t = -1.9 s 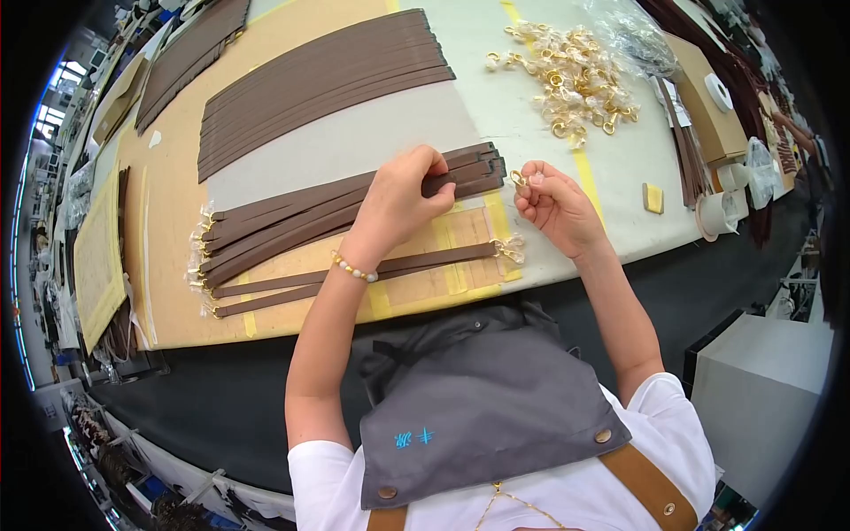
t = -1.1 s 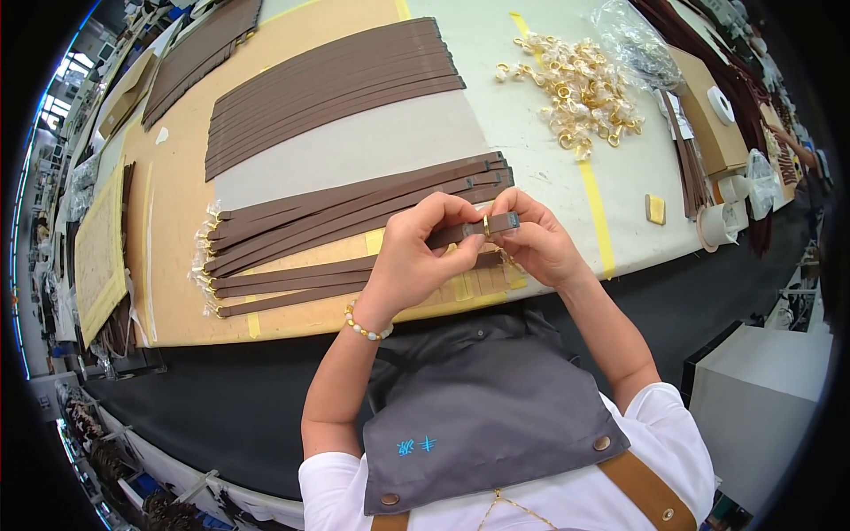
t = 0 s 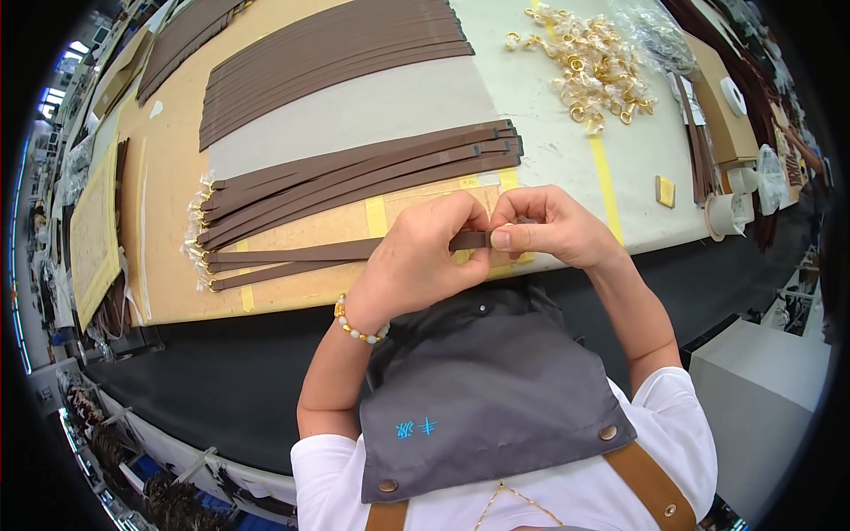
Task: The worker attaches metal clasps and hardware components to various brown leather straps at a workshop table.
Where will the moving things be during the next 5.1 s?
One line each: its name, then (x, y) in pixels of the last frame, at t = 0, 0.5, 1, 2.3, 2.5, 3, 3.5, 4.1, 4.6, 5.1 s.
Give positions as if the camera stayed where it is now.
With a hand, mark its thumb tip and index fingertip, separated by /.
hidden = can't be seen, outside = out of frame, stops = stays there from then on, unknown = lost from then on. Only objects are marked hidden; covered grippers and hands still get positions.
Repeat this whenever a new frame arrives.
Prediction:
brown leather strap: hidden hidden hidden hidden (358, 191) (355, 193) (355, 207) (347, 236) (345, 234) (350, 238)
gold metal clasp: (497, 238) (497, 237) (499, 237) (520, 223) (531, 224) (531, 224) (531, 224) hidden hidden hidden
gold metal clasp: hidden hidden hidden hidden (595, 124) (581, 130) (511, 170) (479, 198) (490, 218) (509, 226)
left hand: (483, 248)/(472, 230) (483, 247)/(477, 231) (484, 246)/(479, 230) (475, 237)/(487, 218) (472, 215)/(476, 206) (448, 168)/(440, 159) (472, 185)/(461, 167) (470, 211)/(462, 194) (471, 226)/(474, 205) (471, 238)/(483, 216)
right hand: (496, 238)/(500, 239) (494, 239)/(500, 241) (494, 241)/(499, 241) (497, 237)/(504, 239) (575, 117)/(577, 108) (582, 138)/(590, 133) (527, 160)/(513, 163) (495, 192)/(483, 181) (516, 204)/(492, 193) (486, 232)/(487, 229)

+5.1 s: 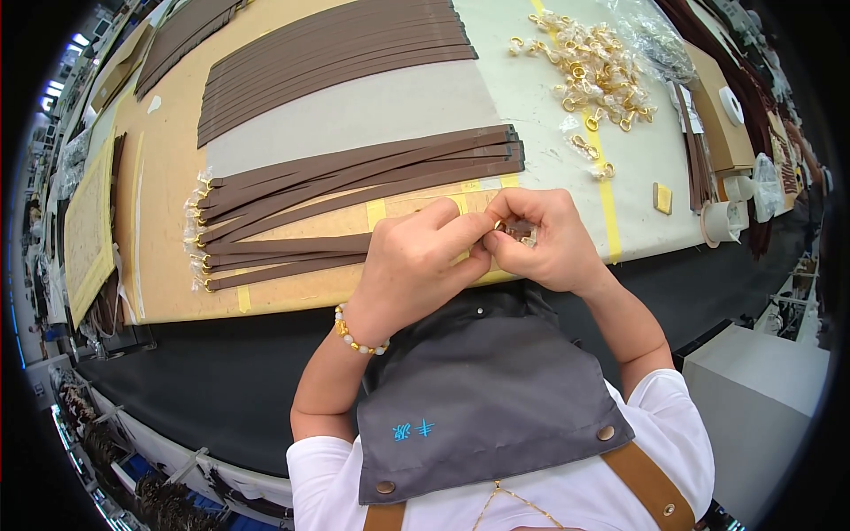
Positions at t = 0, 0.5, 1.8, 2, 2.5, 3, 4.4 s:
brown leather strap: (353, 240) (349, 236) (346, 249) (344, 251) (344, 252) (352, 246) (378, 236)
brown leather strap: (355, 199) (355, 199) (355, 199) (355, 199) (355, 199) (355, 199) (375, 200)
gold metal clasp: (511, 231) (496, 229) (506, 231) (500, 232) (502, 236) (519, 240) (526, 209)
gold metal clasp: (603, 170) (603, 170) (603, 170) (603, 170) (603, 170) (603, 170) (571, 182)
left hand: (474, 242)/(487, 220) (471, 244)/(462, 226) (476, 250)/(472, 233) (468, 251)/(464, 233) (467, 258)/(461, 237) (470, 247)/(471, 233) (493, 177)/(495, 165)
right hand: (489, 236)/(490, 233) (489, 231)/(488, 239) (482, 237)/(487, 239) (487, 239)/(494, 248) (480, 248)/(492, 258) (486, 247)/(512, 255) (581, 178)/(568, 175)

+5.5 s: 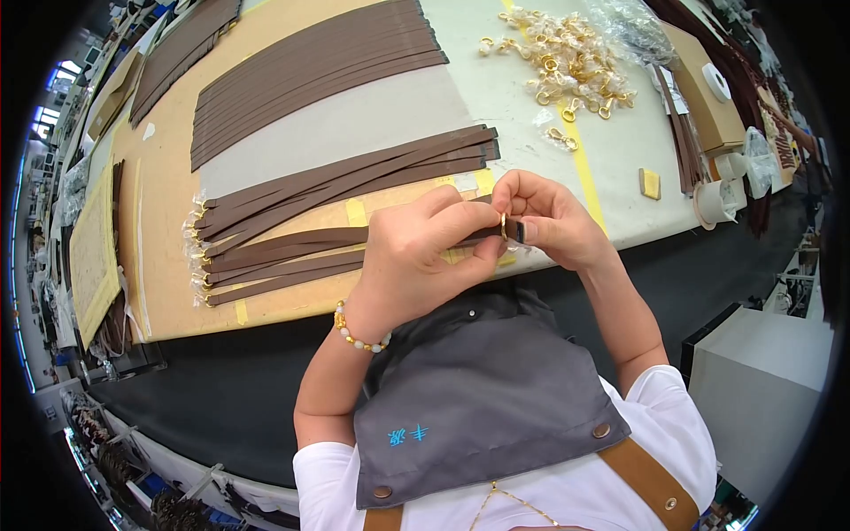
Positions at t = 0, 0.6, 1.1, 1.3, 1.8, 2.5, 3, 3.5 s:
gold metal clasp: (507, 230) (495, 237) (494, 231) (494, 231) (500, 221) (498, 233) (500, 238) (522, 219)
left hand: (487, 239)/(494, 218) (480, 247)/(475, 226) (476, 245)/(473, 224) (477, 244)/(471, 225) (477, 240)/(471, 218) (446, 236)/(461, 211) (478, 250)/(462, 252) (470, 206)/(465, 202)
right hand: (514, 223)/(499, 210) (491, 232)/(492, 240) (492, 230)/(500, 238) (490, 230)/(500, 238) (487, 230)/(496, 234) (485, 245)/(488, 255) (486, 251)/(493, 258) (560, 138)/(567, 123)

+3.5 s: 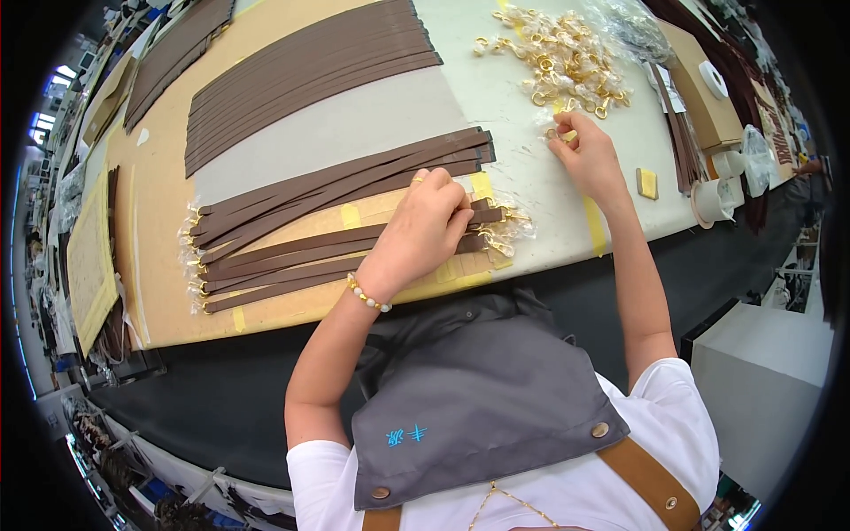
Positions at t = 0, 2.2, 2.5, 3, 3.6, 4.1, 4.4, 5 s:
brown leather strap: (345, 198) (349, 224) (346, 234) (343, 237) (340, 242) (339, 247) (338, 250) (327, 249)
gold metal clasp: (559, 134) (486, 207) (491, 223) stops
left hand: (464, 210)/(460, 206) (466, 220)/(465, 199) (469, 237)/(473, 222) (472, 238)/(464, 218) (463, 239)/(454, 222) (467, 236)/(457, 221) (468, 238)/(466, 214) (450, 239)/(448, 231)
right hand: (555, 138)/(562, 124) (511, 198)/(498, 182) (512, 217)/(495, 204) (482, 226)/(484, 228) (479, 224)/(492, 232) (479, 226)/(491, 229) (474, 229)/(486, 232) (477, 226)/(482, 233)

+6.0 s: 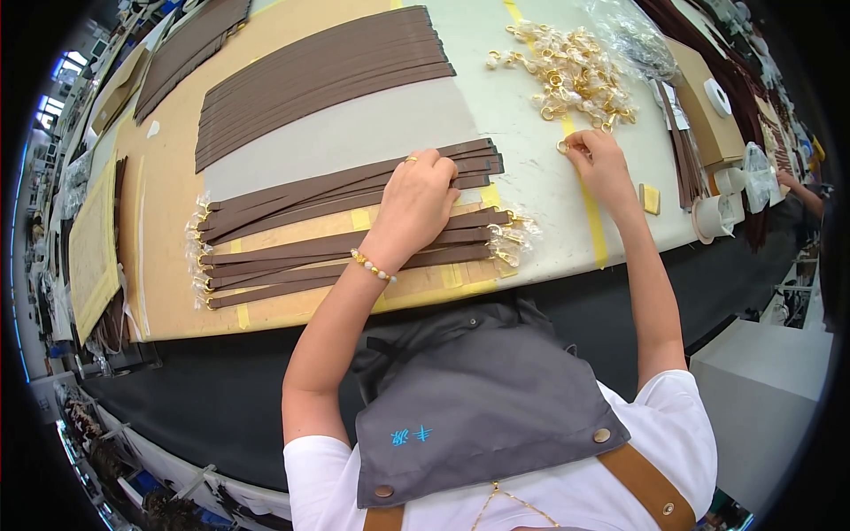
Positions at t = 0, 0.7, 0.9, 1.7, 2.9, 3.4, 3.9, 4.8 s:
brown leather strap: (351, 202) (342, 215) (334, 235) (339, 244) (335, 254) (333, 258) (330, 253) (332, 239)
gold metal clasp: (566, 146) (512, 177) (500, 185) (485, 236) (475, 239) (484, 235) (480, 252) (525, 218)
gold metal clasp: hidden hidden hidden hidden hidden hidden (539, 111) (557, 110)
left hand: (455, 190)/(449, 179) (461, 190)/(453, 171) (460, 208)/(454, 183) (469, 248)/(472, 225) (462, 252)/(452, 235) (465, 251)/(459, 229) (434, 253)/(456, 215) (461, 204)/(460, 195)
right hand: (574, 151)/(572, 144) (516, 175)/(512, 171) (505, 175)/(496, 173) (507, 233)/(490, 214) (472, 237)/(482, 243) (468, 241)/(475, 248) (470, 244)/(471, 252) (561, 117)/(559, 106)

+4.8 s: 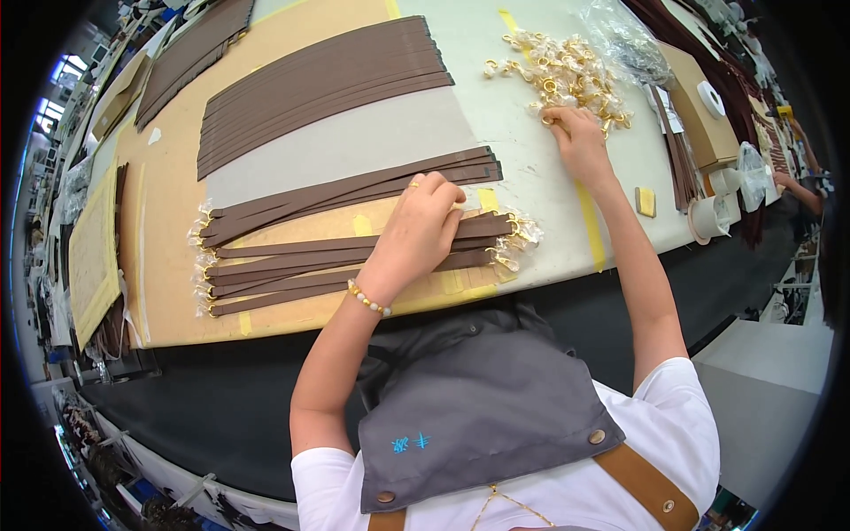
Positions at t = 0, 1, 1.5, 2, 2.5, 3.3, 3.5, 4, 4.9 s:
brown leather strap: (352, 196) (348, 200) (344, 228) (347, 244) (355, 253) (352, 258) (353, 258) (352, 258) (359, 249)
gold metal clasp: (550, 117) (507, 165) (485, 200) (486, 234) (502, 252) (487, 249) (488, 248) (498, 245) (503, 236)
left hand: (458, 212)/(456, 203) (449, 179)/(448, 171) (465, 215)/(456, 197) (468, 242)/(465, 222) (478, 265)/(481, 250) (469, 260)/(461, 243) (468, 261)/(463, 244) (470, 264)/(465, 243) (463, 247)/(474, 228)
right hand: (554, 123)/(551, 113) (519, 155)/(513, 156) (500, 186)/(488, 178) (512, 227)/(488, 210) (492, 264)/(478, 256) (481, 249)/(485, 256) (482, 251)/(486, 256) (477, 253)/(477, 257) (478, 240)/(484, 245)

